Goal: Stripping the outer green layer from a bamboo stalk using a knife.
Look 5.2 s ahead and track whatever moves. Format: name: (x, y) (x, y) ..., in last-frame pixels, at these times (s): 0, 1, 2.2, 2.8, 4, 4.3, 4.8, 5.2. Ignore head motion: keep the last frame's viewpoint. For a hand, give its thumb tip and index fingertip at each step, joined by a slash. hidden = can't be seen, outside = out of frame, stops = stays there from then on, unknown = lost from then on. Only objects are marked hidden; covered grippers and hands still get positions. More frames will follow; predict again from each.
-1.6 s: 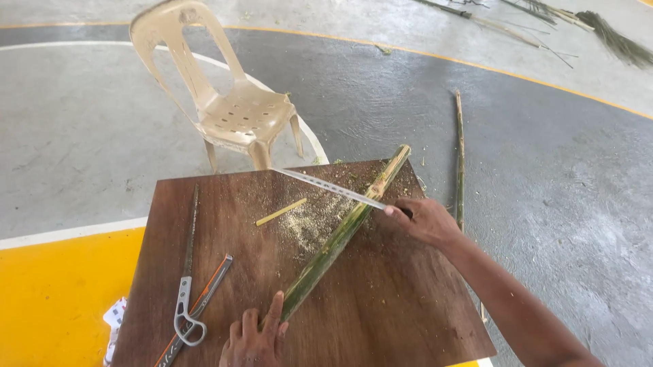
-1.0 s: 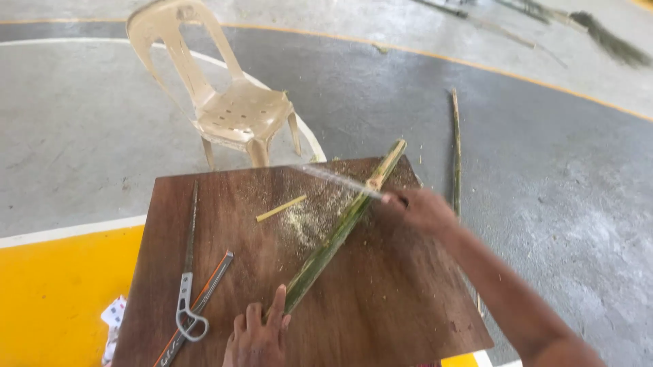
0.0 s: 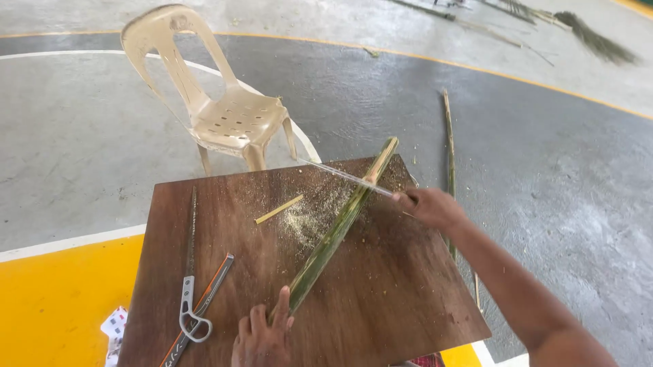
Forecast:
large knife with perforated blade: (369, 187) (367, 201) (383, 170) (358, 210) (389, 167) (388, 173) (429, 155) (390, 219)
left hand: (290, 322)/(284, 286) (291, 326)/(288, 286) (286, 319)/(283, 285) (282, 317)/(279, 289) (283, 326)/(280, 293) (282, 324)/(278, 290) (286, 323)/(278, 295) (275, 327)/(268, 294)
right hand: (390, 210)/(399, 211) (393, 224)/(397, 214) (402, 197)/(409, 204) (388, 210)/(404, 212) (404, 187)/(420, 197) (402, 192)/(411, 193) (443, 164)/(454, 188) (414, 243)/(426, 230)

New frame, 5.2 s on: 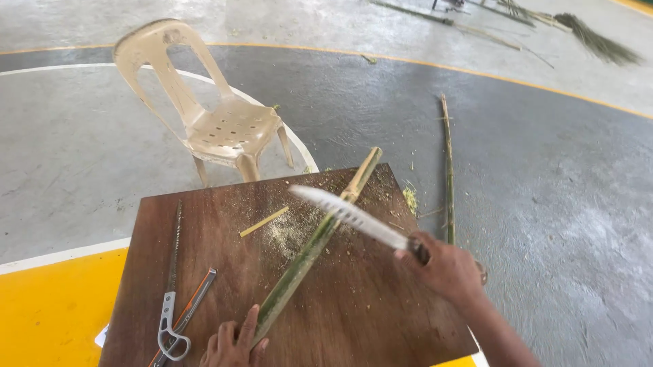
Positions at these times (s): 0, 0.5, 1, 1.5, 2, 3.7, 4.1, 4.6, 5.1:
large knife with perforated blade: (375, 230) (361, 340) outside (358, 366) (382, 319) (376, 198) (364, 209) (384, 196) (384, 199)
thick green bamboo stalk: (311, 252) (270, 242) (269, 235) (298, 248) (308, 263) hidden hidden hidden (324, 271)
left hand: (262, 342)/(256, 307) outside/(205, 343) outside/(197, 344) (239, 366)/(228, 341) (247, 364)/(237, 332) unknown
right hand: (399, 255)/(412, 241) (393, 364)/(398, 316) outside/(384, 348) outside/(384, 348) (396, 339)/(397, 302) (398, 204)/(411, 211) (384, 214)/(396, 206) (400, 211)/(413, 212) (391, 221)/(404, 223)

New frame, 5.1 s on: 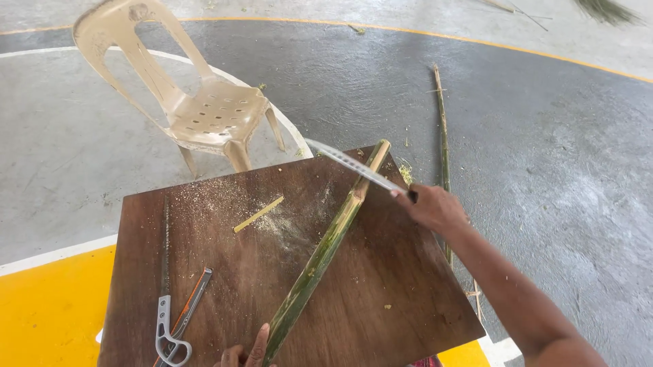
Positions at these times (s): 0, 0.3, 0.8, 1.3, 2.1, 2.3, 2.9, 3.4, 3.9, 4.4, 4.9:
large knife with perforated blade: (382, 181) (336, 249) (393, 161) (339, 224) (365, 185) (329, 241) (428, 151) (373, 211) (392, 189) (420, 160) (353, 242)
thick green bamboo stalk: (321, 257) (321, 263) (321, 256) (319, 255) (318, 253) (314, 258) (319, 250) (320, 244) (325, 247) (313, 260) (314, 266)
left hand: (273, 363)/(266, 330) (277, 359)/(270, 326) (276, 358)/(268, 324) (269, 354)/(260, 323) (267, 347)/(258, 321) (265, 350)/(258, 321) (268, 348)/(258, 322) (280, 320)/(272, 291) (291, 328)/(284, 296) (272, 339)/(261, 312) (294, 325)/(276, 289)
right hand: (390, 205)/(403, 206) (362, 261)/(379, 250) (403, 179)/(423, 189) (359, 240)/(379, 239) (375, 209)/(383, 202) (360, 239)/(367, 223) (435, 156)/(452, 173) (397, 223)/(416, 220) (414, 201)/(430, 203) (435, 180)/(446, 188) (371, 263)/(392, 248)

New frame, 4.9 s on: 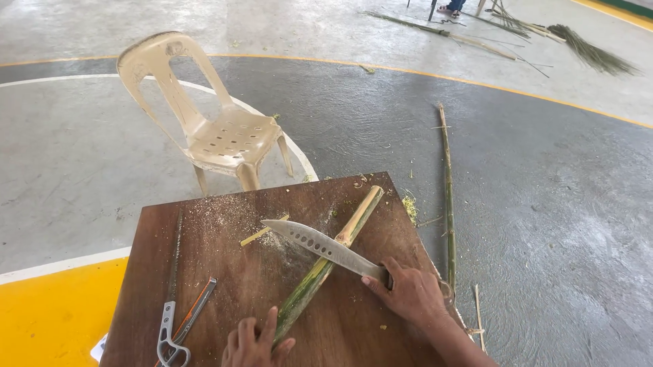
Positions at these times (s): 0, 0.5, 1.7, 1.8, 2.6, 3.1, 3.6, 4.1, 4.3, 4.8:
large knife with perforated blade: (349, 260) (347, 263) (331, 251) (341, 232) (368, 191) (361, 218) (342, 216) (366, 195) (332, 248) (351, 218)
thick green bamboo stalk: (311, 283) (314, 279) (314, 274) (314, 271) (320, 264) (315, 270) (316, 266) (317, 270) (315, 270) (317, 264)
left hand: (288, 341)/(274, 304) (324, 299)/(303, 262) (318, 287)/(295, 276) (319, 287)/(297, 277) (318, 286)/(298, 280) (318, 288)/(297, 278) (315, 290)/(295, 279) (318, 289)/(297, 281) (320, 289)/(299, 274) (318, 284)/(297, 272)
right hand: (365, 281)/(386, 268) (359, 284)/(383, 261) (354, 260)/(370, 257) (356, 246)/(371, 249) (375, 217)/(391, 226) (374, 233)/(390, 239) (363, 230)/(372, 226) (381, 210)/(389, 222) (355, 258)/(372, 258) (369, 235)/(382, 238)

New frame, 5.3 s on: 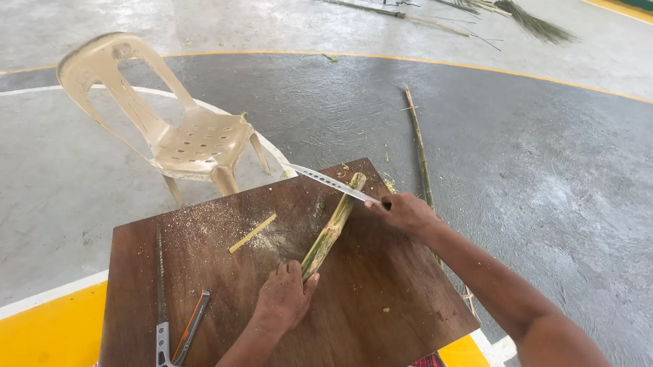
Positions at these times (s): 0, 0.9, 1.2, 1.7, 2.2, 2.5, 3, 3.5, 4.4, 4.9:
large knife with perforated blade: (352, 193) (359, 183) (353, 183) (339, 239) (353, 196) (350, 200) (386, 160) (350, 224) stops
left hand: (317, 274)/(298, 279) (316, 280)/(293, 276) (317, 281)/(294, 274) (318, 282)/(295, 274) (317, 284)/(293, 276) (318, 283)/(296, 277) (320, 279)/(298, 269) (322, 283)/(301, 263) (319, 289)/(302, 264) (318, 289)/(299, 265)
right hand: (368, 208)/(380, 211) (376, 203)/(388, 208) (371, 200)/(382, 203) (362, 241)/(368, 237) (368, 212)/(374, 214) (372, 215)/(377, 217) (396, 168)/(410, 184) (359, 241)/(380, 231) (364, 151)/(368, 153) (373, 162)/(370, 157)

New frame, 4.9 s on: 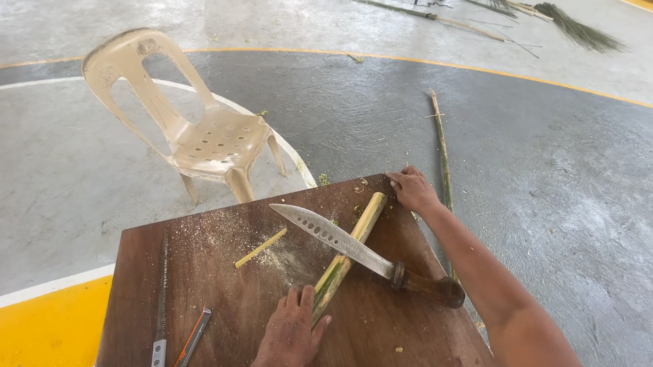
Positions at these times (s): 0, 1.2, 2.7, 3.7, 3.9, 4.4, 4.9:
large knife with perforated blade: (365, 256) (361, 242) (353, 230) (371, 197) (369, 219) (361, 207) (361, 208)
thick green bamboo stalk: (326, 286) (317, 296) (315, 291) (318, 296) (318, 296) (318, 291) (318, 290)
left hand: (325, 319)/(307, 290) (318, 304)/(301, 305) (320, 303)/(298, 300) (321, 307)/(298, 298) (322, 310)/(300, 306) (320, 308)/(298, 306) (320, 305)/(298, 302)
right hand: (392, 179)/(389, 173) (384, 250)/(392, 249) (369, 244)/(382, 238) (386, 209)/(397, 211) (385, 231)/(398, 229) (378, 221)/(389, 217) (381, 220)/(389, 220)

